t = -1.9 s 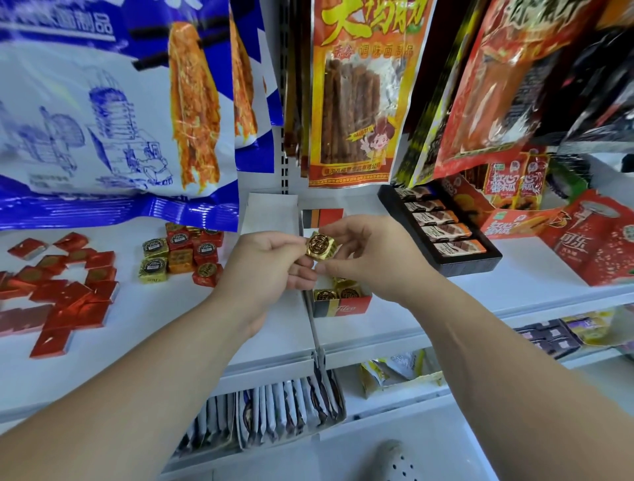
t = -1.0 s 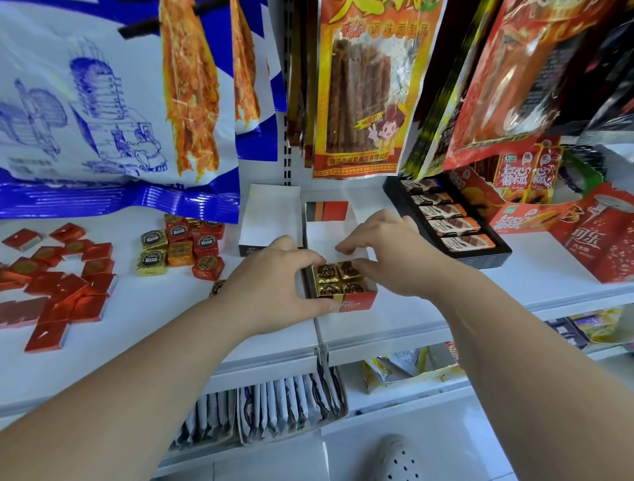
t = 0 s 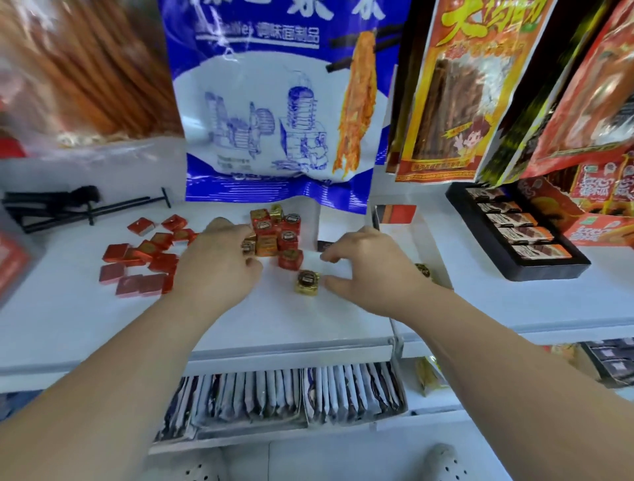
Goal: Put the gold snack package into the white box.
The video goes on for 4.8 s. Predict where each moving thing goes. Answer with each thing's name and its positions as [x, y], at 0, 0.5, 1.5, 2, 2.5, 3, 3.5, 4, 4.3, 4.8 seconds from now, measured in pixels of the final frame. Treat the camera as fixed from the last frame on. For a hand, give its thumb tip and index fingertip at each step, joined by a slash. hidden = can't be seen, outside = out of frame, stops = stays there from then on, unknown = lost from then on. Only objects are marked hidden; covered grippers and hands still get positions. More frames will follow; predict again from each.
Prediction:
gold-wrapped square chocolate: [307, 282] [307, 281] [311, 288] [412, 233] [430, 241] [414, 252] [416, 255] stops
gold-wrapped square chocolate: [250, 254] [246, 259] [283, 291] [338, 255] [391, 235] [398, 240] [395, 254] stops
left hand: [256, 254]/[254, 247] [246, 269]/[248, 256] [291, 306]/[295, 276] [347, 267]/[341, 248] [399, 244]/[391, 222] [407, 252]/[398, 225] [397, 250]/[394, 237] [400, 251]/[397, 244] [388, 225]/[396, 224] [250, 227]/[242, 214]
right hand: [318, 278]/[321, 255] [302, 291]/[303, 268] [312, 300]/[307, 275] [408, 244]/[410, 222] [430, 250]/[428, 226] [413, 259]/[410, 240] [416, 255]/[413, 245] [415, 258]/[410, 247] [431, 229]/[425, 211] [341, 237]/[338, 224]

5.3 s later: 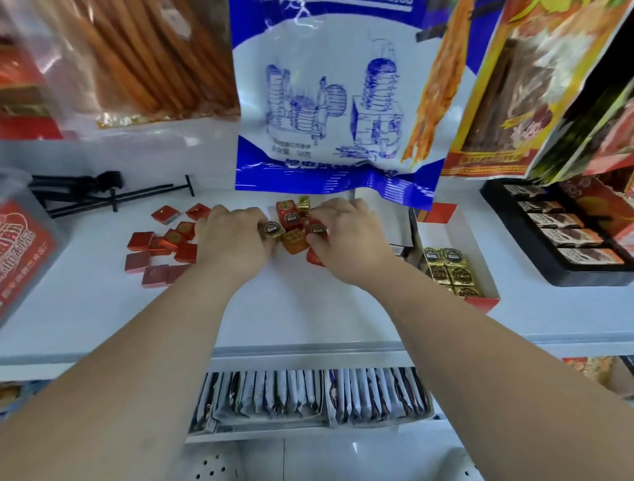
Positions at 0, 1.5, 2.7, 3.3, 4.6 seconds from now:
gold-wrapped square chocolate: [270, 230] [412, 242] [429, 228] [431, 235] hidden
gold-wrapped square chocolate: [303, 203] [478, 238] [477, 227] [451, 239] [450, 239]
left hand: [272, 228]/[265, 222] [411, 252]/[414, 227] [434, 237]/[430, 208] [426, 232]/[426, 209] [307, 237]/[302, 215]
right hand: [311, 231]/[312, 218] [482, 241]/[479, 215] [457, 242]/[465, 209] [448, 241]/[448, 239] [350, 244]/[348, 224]

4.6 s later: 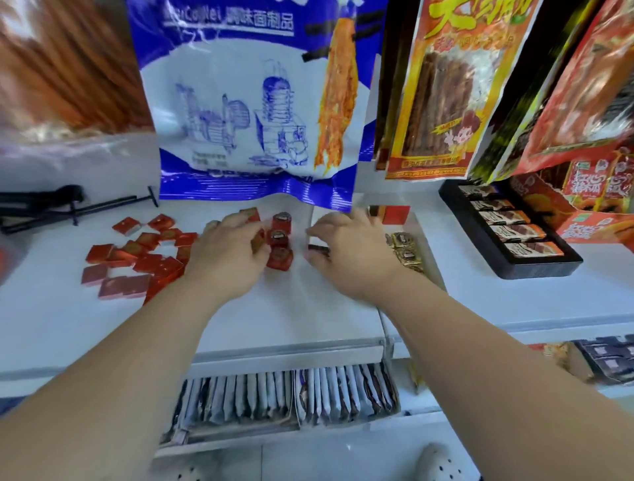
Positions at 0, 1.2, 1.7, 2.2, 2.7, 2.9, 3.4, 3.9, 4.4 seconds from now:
red-wrapped square chocolate: [279, 258] [279, 258] [279, 258] [279, 258] [279, 258] [279, 258] [282, 285] [295, 290] [298, 292]
red-wrapped square chocolate: [278, 238] [296, 265] [302, 271] [317, 272] [327, 279] [328, 273] [330, 293] stops
red-wrapped square chocolate: hidden [261, 262] [267, 261] [275, 258] [290, 274] [288, 275] [287, 262] stops
left hand: [267, 242]/[263, 221] [269, 266]/[266, 243] [272, 264]/[275, 243] [280, 261]/[284, 233] [287, 276]/[296, 249] [296, 293]/[293, 251] [301, 298]/[272, 272] [312, 299]/[304, 281] [305, 301]/[300, 281]
right hand: [305, 248]/[306, 229] [305, 261]/[292, 251] [298, 275]/[306, 263] [317, 280]/[320, 259] [329, 288]/[310, 275] [326, 280]/[313, 266] [320, 305]/[311, 266] [330, 304]/[317, 273] [331, 297]/[325, 277]

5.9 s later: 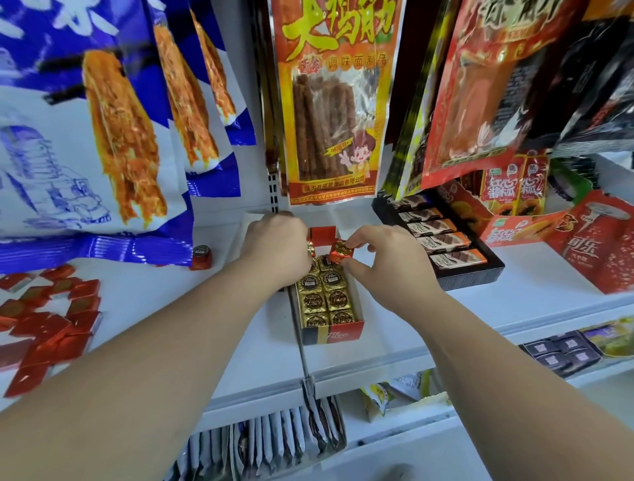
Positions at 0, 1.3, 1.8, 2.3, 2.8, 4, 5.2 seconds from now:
red-wrapped square chocolate: [341, 251] [324, 247] [325, 249] [324, 251] [326, 251] [320, 239] [327, 242]
left hand: [302, 251]/[300, 246] [307, 282]/[295, 249] [312, 281]/[296, 248] [310, 281]/[296, 248] [312, 281]/[297, 248] [312, 263]/[300, 226] [291, 262]/[294, 248]
right hand: [342, 257]/[348, 243] [337, 244]/[328, 229] [332, 240]/[327, 234] [326, 239]/[326, 240] [341, 242]/[325, 244] [323, 254]/[323, 224] [326, 249]/[328, 229]

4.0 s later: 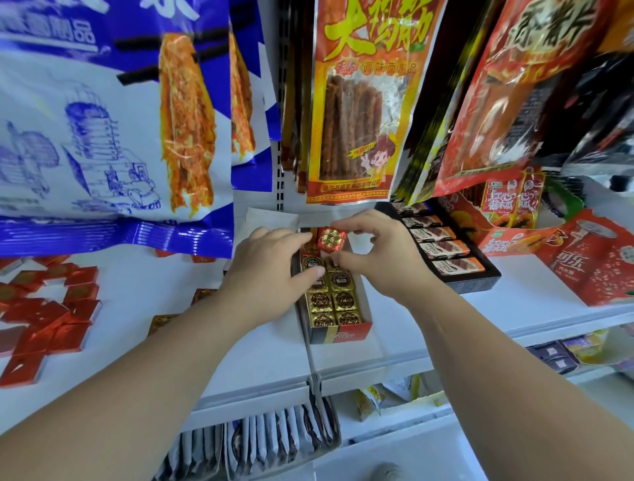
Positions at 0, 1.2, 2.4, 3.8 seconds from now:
red-wrapped square chocolate: [164, 253] hidden [160, 247] [227, 295]
red-wrapped square chocolate: [203, 258] hidden [197, 251] [267, 289]
left hand: [324, 262]/[312, 225] [301, 260]/[303, 246] [158, 259]/[164, 233] [245, 296]/[244, 273]
right hand: [334, 254]/[334, 224] [333, 249]/[335, 229] [205, 256]/[203, 235] [268, 292]/[261, 258]

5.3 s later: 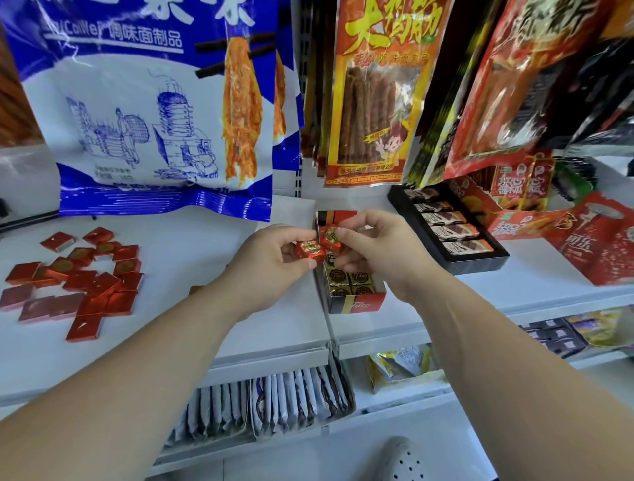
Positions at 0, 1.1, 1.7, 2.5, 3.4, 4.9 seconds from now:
red-wrapped square chocolate: [233, 273] [233, 273] [233, 273] [233, 273] [233, 273] [254, 308]
red-wrapped square chocolate: [309, 250] [323, 252] [331, 238] [335, 225] hidden [319, 227]
red-wrapped square chocolate: [332, 239] [360, 258] [361, 250] [353, 226] hidden [339, 227]
orange-wrapped square chocolate: [196, 290] [196, 290] [196, 290] [196, 290] [196, 290] [221, 313]
left hand: [313, 261]/[317, 231] [312, 255]/[330, 235] [329, 246]/[330, 221] [327, 225]/[326, 224] [234, 246]/[249, 233] [223, 328]/[230, 298]
right hand: [338, 234]/[341, 234] [352, 265]/[362, 241] [353, 257]/[359, 241] [347, 232]/[348, 210] [327, 240]/[326, 232] [244, 330]/[266, 297]

